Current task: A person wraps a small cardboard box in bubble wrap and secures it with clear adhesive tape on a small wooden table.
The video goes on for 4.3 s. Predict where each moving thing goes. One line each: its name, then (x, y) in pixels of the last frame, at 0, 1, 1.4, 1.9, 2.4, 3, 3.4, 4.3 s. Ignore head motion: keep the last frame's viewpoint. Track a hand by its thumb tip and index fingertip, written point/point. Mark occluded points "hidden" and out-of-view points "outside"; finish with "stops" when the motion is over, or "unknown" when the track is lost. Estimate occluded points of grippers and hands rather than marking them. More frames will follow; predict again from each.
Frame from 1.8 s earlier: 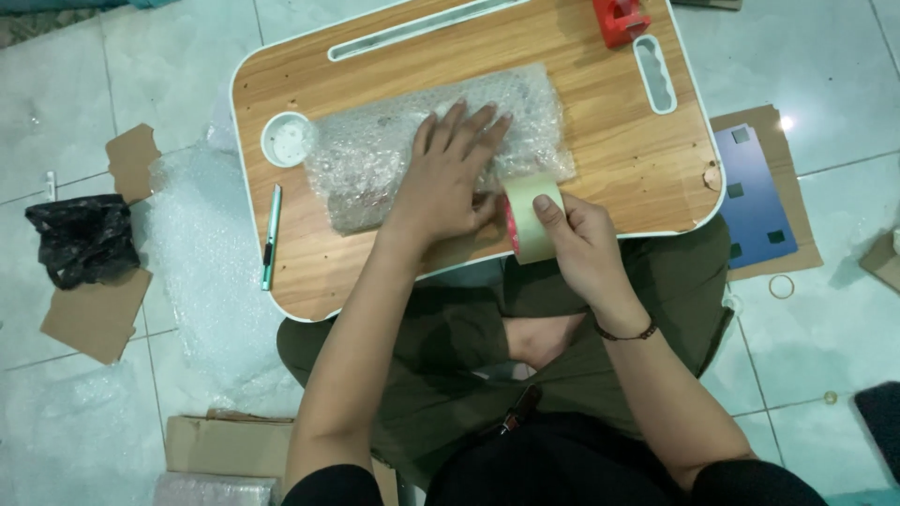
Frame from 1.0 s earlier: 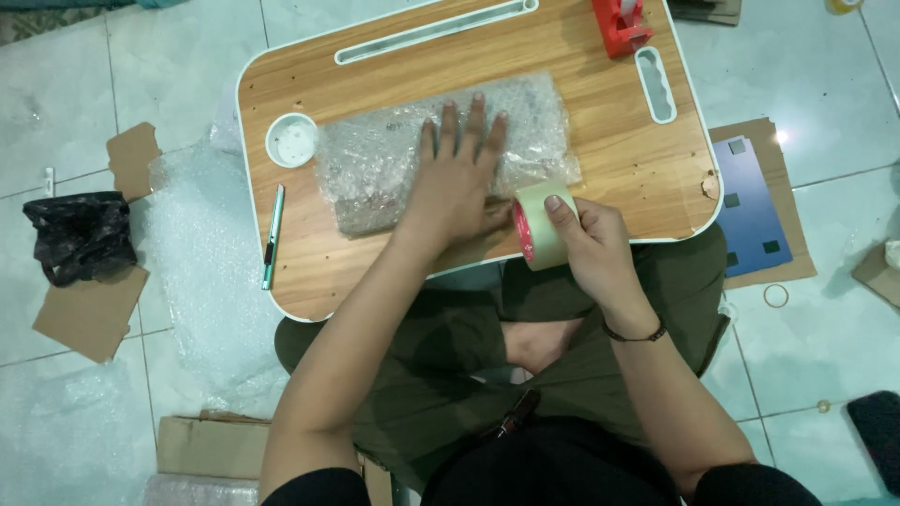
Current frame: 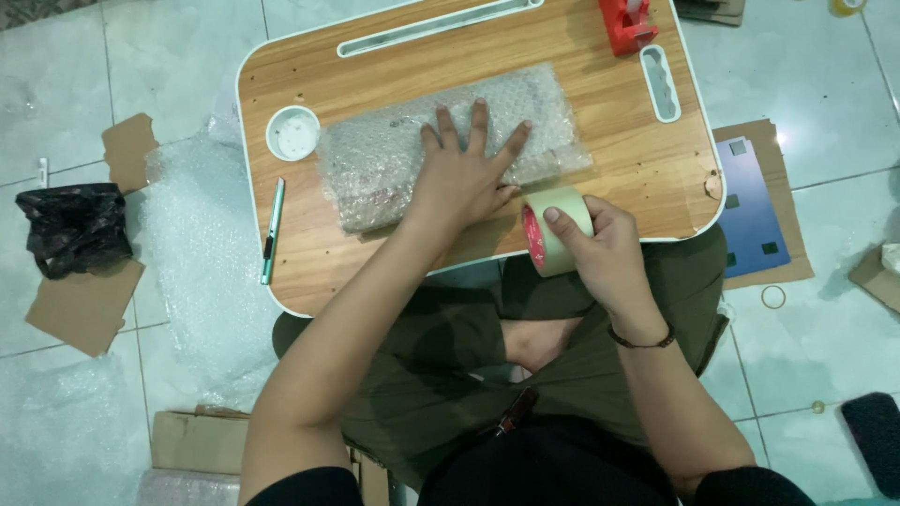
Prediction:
bubble-wrapped cardboard box: (450, 146) (463, 138) (459, 120) (434, 97) (441, 102) (450, 139) stops
roll of clear packing tape: (555, 231) (562, 198) (555, 152) (534, 124) (539, 133) (548, 165) (550, 168) (556, 186)
left hand: (517, 188)/(526, 123) (519, 149)/(519, 97) (503, 96)/(507, 74) (492, 65)/(477, 47) (479, 90)/(472, 60) (488, 98)/(490, 82) (488, 112)/(493, 76) (493, 107)/(493, 77)
right hand: (545, 208)/(552, 232) (563, 186)/(579, 191) (552, 133)/(571, 139) (529, 99)/(543, 103) (535, 113)/(549, 115) (543, 135)/(585, 122) (554, 160)/(577, 91) (549, 187)/(559, 123)

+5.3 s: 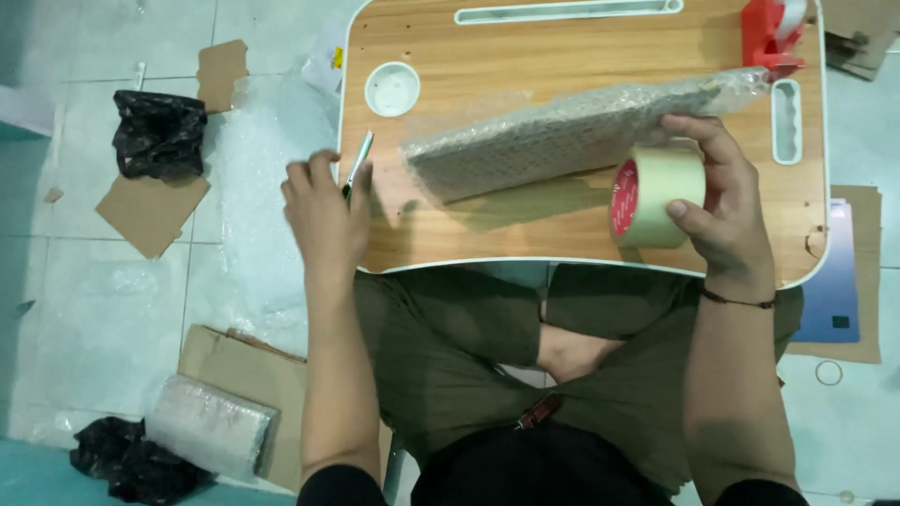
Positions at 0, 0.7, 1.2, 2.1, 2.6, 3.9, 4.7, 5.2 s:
bubble-wrapped cardboard box: (577, 136) (591, 118) (566, 127) (562, 134) (598, 140) (551, 159) (576, 135) (593, 136)
roll of clear packing tape: (657, 198) (650, 182) (635, 197) (632, 203) (625, 217) (639, 243) (577, 373) (577, 373)
teal utility knife: (356, 169) (589, 44) (664, 46) (664, 63) (704, 99) (712, 149) (610, 161) (678, 61)
left hand: (367, 170)/(338, 159) (593, 111)/(537, 71) (630, 82)/(601, 68) (643, 92)/(611, 89) (603, 126)/(599, 94) (641, 183)/(630, 175) (560, 197)/(547, 168) (665, 130)/(627, 54)
right hand: (668, 206)/(668, 122) (662, 191)/(665, 109) (651, 209)/(675, 132) (639, 183)/(659, 122) (651, 195)/(658, 116) (634, 193)/(650, 115) (669, 140)/(667, 112) (677, 123)/(741, 97)

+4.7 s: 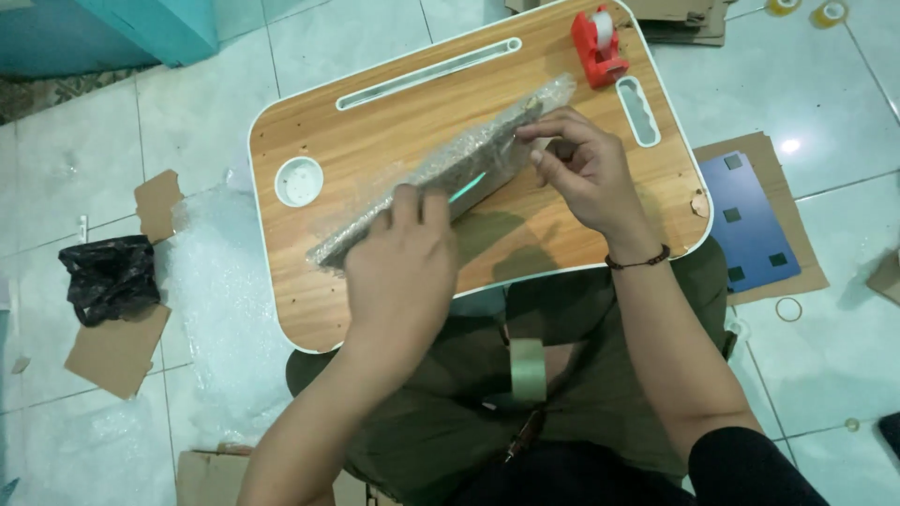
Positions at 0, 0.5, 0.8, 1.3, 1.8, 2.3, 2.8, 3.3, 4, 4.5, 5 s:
bubble-wrapped cardboard box: (443, 171) (459, 168) (452, 171) (475, 191) (453, 211) stops
roll of clear packing tape: (527, 370) (527, 370) (527, 370) (527, 370) (527, 370) (523, 377) (514, 324) (470, 266) (468, 282) (504, 323) (504, 308)
teal utility knife: (461, 191) (500, 91) (509, 97) (445, 166) (411, 283) (312, 217) (302, 236) stops
left hand: (445, 229)/(426, 207) (523, 145)/(466, 93) (496, 146)/(470, 97) (456, 250)/(420, 179) (428, 292)/(409, 264) (322, 239)/(293, 218) (489, 380)/(437, 303) (513, 313)/(464, 226) (510, 334)/(451, 254) (531, 373)/(489, 314) (526, 359)/(483, 312)
right hand: (529, 152)/(518, 130) (531, 136)/(569, 103) (516, 130)/(575, 81) (532, 176)/(550, 150) (579, 257)/(556, 226) (525, 415)/(546, 371) (546, 375)/(589, 342) (521, 318)/(561, 292) (536, 288)/(533, 233) (519, 283)/(537, 284) (557, 281)/(561, 255)

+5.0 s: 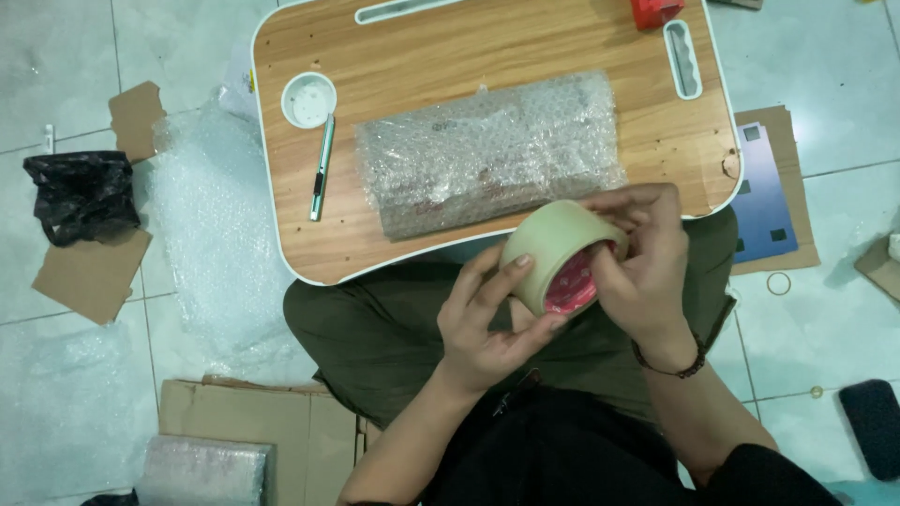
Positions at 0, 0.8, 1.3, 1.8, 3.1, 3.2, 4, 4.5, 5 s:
roll of clear packing tape: (562, 259) (558, 261) (563, 246) (558, 263) (549, 317) (550, 319) (553, 280) (580, 285) (565, 285)
left hand: (564, 314)/(528, 263) (550, 285)/(525, 246) (556, 279)/(528, 241) (568, 287)/(553, 244) (540, 320)/(536, 251) (541, 322)/(542, 262) (483, 200)/(491, 197) (366, 229)/(373, 223) (347, 256)/(330, 258)
right hand: (598, 235)/(610, 208) (577, 228)/(572, 205) (584, 230)/(600, 209) (594, 224)/(562, 206) (565, 293)/(544, 290) (564, 287)/(542, 287) (560, 269)/(538, 255) (584, 266)/(561, 235) (571, 260)/(552, 236)

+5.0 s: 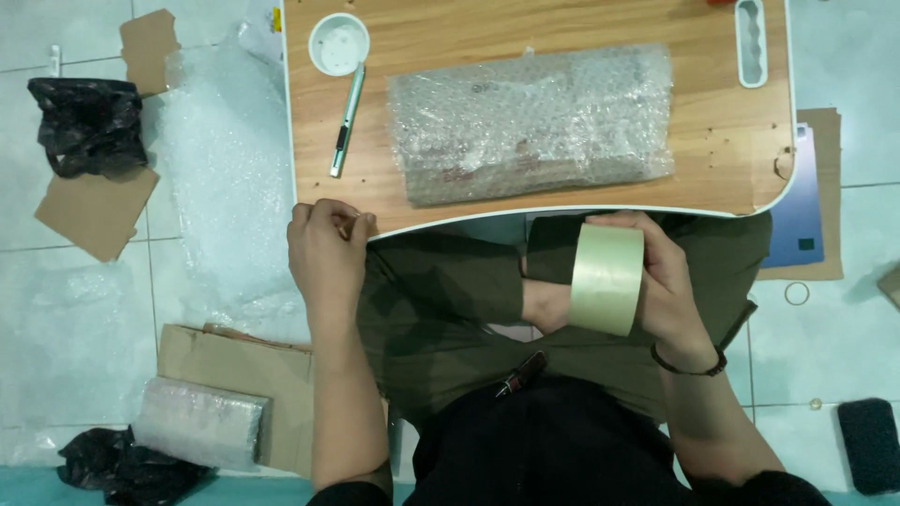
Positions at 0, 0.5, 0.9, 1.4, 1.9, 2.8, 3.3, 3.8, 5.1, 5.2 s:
roll of clear packing tape: (607, 278) (599, 281) (605, 272) (595, 264) (595, 264) (589, 267) (588, 267) (587, 266) (587, 279) (592, 278)
left hand: (369, 221)/(352, 221) (461, 226)/(469, 222) (636, 346)/(623, 242) (610, 312)/(598, 249) (613, 303)/(598, 256) (605, 294)/(582, 274) (604, 294)/(591, 275) (603, 289)/(593, 272) (564, 264)/(563, 275) (571, 265)/(567, 273)
right hand: (610, 251)/(591, 223) (622, 239)/(591, 219) (631, 247)/(603, 214) (637, 252)/(601, 210) (638, 235)/(594, 211) (628, 237)/(588, 215) (628, 235)/(587, 215) (622, 232)/(586, 217) (612, 241)/(572, 231) (612, 240)/(572, 235)

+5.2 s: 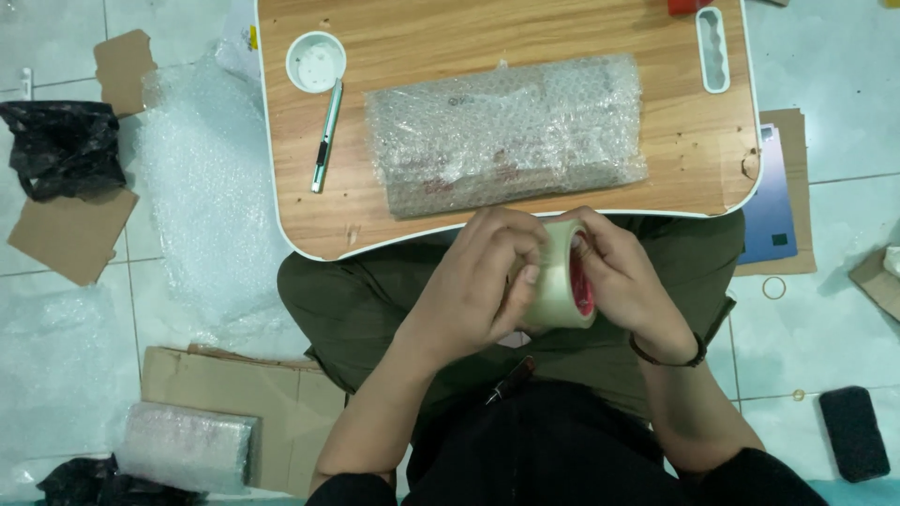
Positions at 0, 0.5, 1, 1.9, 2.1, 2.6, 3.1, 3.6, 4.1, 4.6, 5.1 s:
bubble-wrapped cardboard box: (505, 135) (505, 135) (505, 135) (505, 135) (505, 135) (505, 135) (505, 135) (506, 123) (480, 65) (493, 60) (515, 52)
roll of clear packing tape: (562, 274) (558, 283) (526, 299) (521, 255) (519, 251) (517, 249) (512, 257) (523, 236) (540, 147) (551, 149) (556, 134)
left hand: (538, 262)/(535, 270) (540, 254)/(523, 253) (502, 228)/(490, 213) (507, 141)/(527, 92) (504, 135)/(532, 98) (502, 136)/(536, 98) (481, 129)/(504, 110) (483, 209)/(517, 131) (493, 152)/(484, 50) (493, 144)/(494, 44) (488, 122)/(500, 31)
right hand: (581, 237)/(543, 235) (570, 252)/(536, 250) (527, 358)/(551, 323) (508, 268)/(542, 186) (510, 263)/(539, 185) (504, 257)/(534, 185) (501, 269)/(527, 205) (512, 242)/(547, 183) (521, 158)/(548, 90) (529, 160)/(564, 79) (536, 150)/(581, 55)

